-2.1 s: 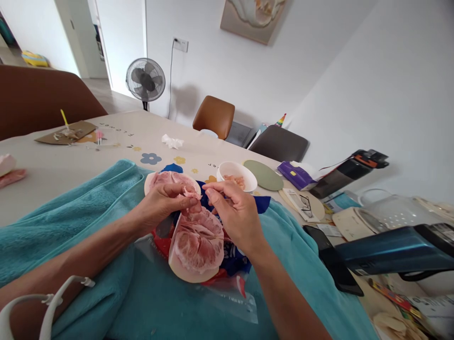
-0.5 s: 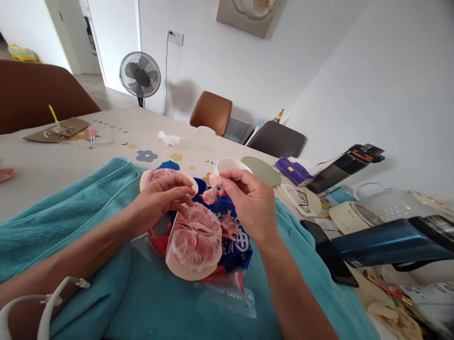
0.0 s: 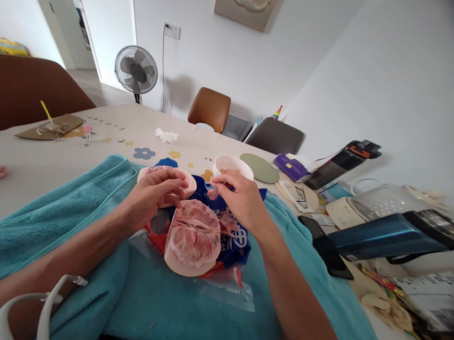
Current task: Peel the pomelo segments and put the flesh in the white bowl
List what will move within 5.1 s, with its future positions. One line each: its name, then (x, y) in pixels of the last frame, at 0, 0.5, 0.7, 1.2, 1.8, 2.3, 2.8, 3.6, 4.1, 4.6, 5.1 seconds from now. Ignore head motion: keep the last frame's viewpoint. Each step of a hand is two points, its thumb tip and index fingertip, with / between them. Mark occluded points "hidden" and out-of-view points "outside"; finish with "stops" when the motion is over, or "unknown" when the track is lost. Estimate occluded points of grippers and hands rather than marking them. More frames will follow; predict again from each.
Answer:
pink pomelo half with cut side: (193, 239) (193, 239) (193, 239) (193, 239) (190, 241) (193, 235) (201, 243) (199, 234) (199, 226) (204, 224) (199, 233)
thin pink pomelo membrane scrap: (214, 191) (216, 203) hidden hidden hidden hidden hidden hidden hidden hidden hidden
left hand: (188, 180)/(185, 181) (194, 189)/(191, 188) (197, 193)/(193, 191) (192, 197)/(193, 196) (194, 198)/(193, 197) (194, 196)/(193, 196) (196, 203)/(197, 198) (199, 227)/(201, 195) (196, 221)/(194, 196) (200, 222)/(191, 194) (205, 220)/(202, 199)
right hand: (217, 183)/(209, 186) (212, 178)/(209, 192) (204, 191)/(199, 203) (195, 214)/(189, 220) (188, 239)/(191, 232) (186, 259)/(180, 225) (219, 275)/(198, 241) (209, 278)/(192, 263) (231, 245)/(227, 214) (217, 227)/(221, 202) (215, 225)/(212, 213)

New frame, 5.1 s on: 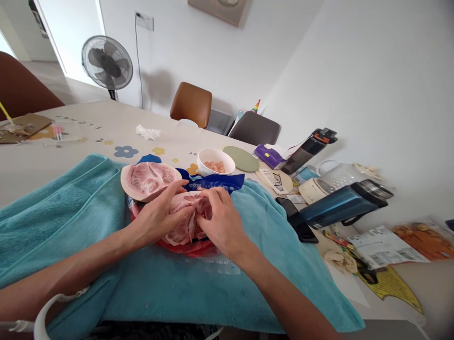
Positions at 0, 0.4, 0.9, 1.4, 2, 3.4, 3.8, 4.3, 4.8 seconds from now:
left hand: (191, 206)/(188, 189) (193, 211)/(197, 199) (193, 207)/(195, 198) stops
right hand: (201, 210)/(198, 200) (207, 213)/(202, 208) (207, 211)/(203, 208) (197, 206)/(192, 198) (203, 209)/(200, 208) (198, 207)/(197, 207) (197, 205)/(192, 200) (196, 204)/(193, 205) (198, 209)/(197, 211)

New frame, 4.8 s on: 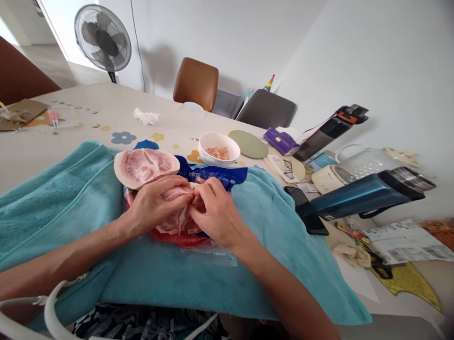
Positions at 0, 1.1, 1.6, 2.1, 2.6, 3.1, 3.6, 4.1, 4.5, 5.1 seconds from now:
left hand: (191, 193)/(191, 186) (192, 194)/(190, 188) (185, 198)/(195, 189) (185, 197)/(197, 193) (187, 195)/(196, 193) (182, 195)/(193, 193) (180, 191)/(182, 175) (184, 192)/(189, 181) (183, 192)/(192, 185) (182, 193)/(192, 186)
right hand: (195, 199)/(194, 202) (192, 201)/(192, 197) (189, 206)/(186, 204) (188, 202)/(190, 207) (191, 205)/(188, 209) (190, 201)/(187, 197) (184, 196)/(181, 191) (187, 196)/(187, 200) (187, 199)/(189, 206) (192, 204)/(191, 209)

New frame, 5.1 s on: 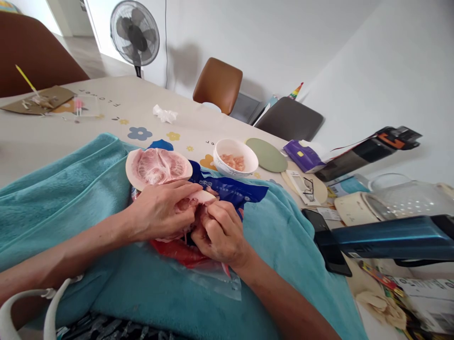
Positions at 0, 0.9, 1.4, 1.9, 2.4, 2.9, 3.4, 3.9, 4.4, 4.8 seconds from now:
pink pomelo half with cut side: (182, 214) (179, 215) (176, 213) (170, 214) (169, 216) (171, 217) (174, 212) (178, 234) (187, 255) (190, 240)
pink pomelo segment: hidden (210, 222) (210, 225) (209, 213) (218, 211) (227, 215) (235, 218) (225, 229) (231, 236) (232, 234)
left hand: (191, 205)/(202, 197) (188, 198)/(199, 189) (181, 193)/(192, 183) (180, 195)/(190, 179) (177, 185)/(186, 177) (179, 179)/(183, 185) (177, 176)/(172, 188) (190, 199)/(203, 193) (205, 277)/(214, 234) (214, 262)/(197, 252)
right hand: (199, 220)/(198, 226) (208, 231)/(203, 236) (210, 242)/(205, 251) (199, 215)/(203, 205) (210, 210)/(214, 200) (224, 212)/(232, 202) (232, 217)/(239, 198) (211, 233)/(221, 221) (216, 229)/(234, 236) (219, 226)/(232, 232)

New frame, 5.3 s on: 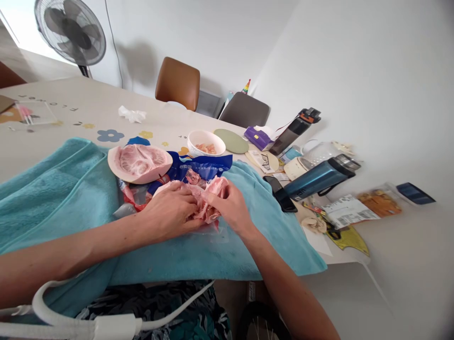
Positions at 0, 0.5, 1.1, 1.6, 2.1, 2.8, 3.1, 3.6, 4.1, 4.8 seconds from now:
pink pomelo segment: (214, 195) (218, 196) (218, 183) (218, 162) (201, 160) (192, 155) (195, 162) (191, 168) (171, 177) (173, 181)
left hand: (205, 216)/(194, 220) (202, 207)/(192, 217) (198, 208)/(187, 222) (189, 186)/(201, 186) (189, 159)/(195, 158) (181, 159)/(187, 148) (181, 159)/(186, 153) (180, 157)/(187, 158) (182, 150)/(191, 152) (187, 174)/(194, 163)
right hand: (204, 192)/(215, 195) (205, 199)/(218, 184) (211, 183)/(222, 167) (220, 149)/(219, 156) (201, 144)/(201, 151) (196, 159)/(196, 151) (195, 171)/(208, 152) (183, 187)/(196, 151) (186, 153)/(177, 151) (187, 156)/(191, 162)

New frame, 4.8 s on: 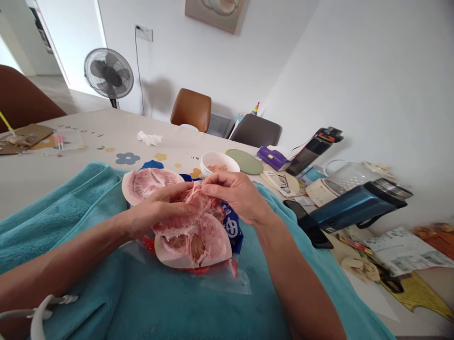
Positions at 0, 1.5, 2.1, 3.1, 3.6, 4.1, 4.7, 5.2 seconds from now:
pink pomelo segment: (184, 213) (184, 205) (182, 206) (183, 205) (182, 202) (185, 206) (189, 188) (189, 187)
left hand: (200, 207)/(208, 191) (198, 196)/(200, 179) (200, 200)/(206, 180) (196, 196)/(200, 179) (189, 201)/(203, 180) (199, 204)/(203, 180) (204, 193)/(195, 175) (195, 198)/(191, 173)
right hand: (201, 186)/(204, 192) (212, 213)/(194, 211) (202, 186)/(192, 186) unknown

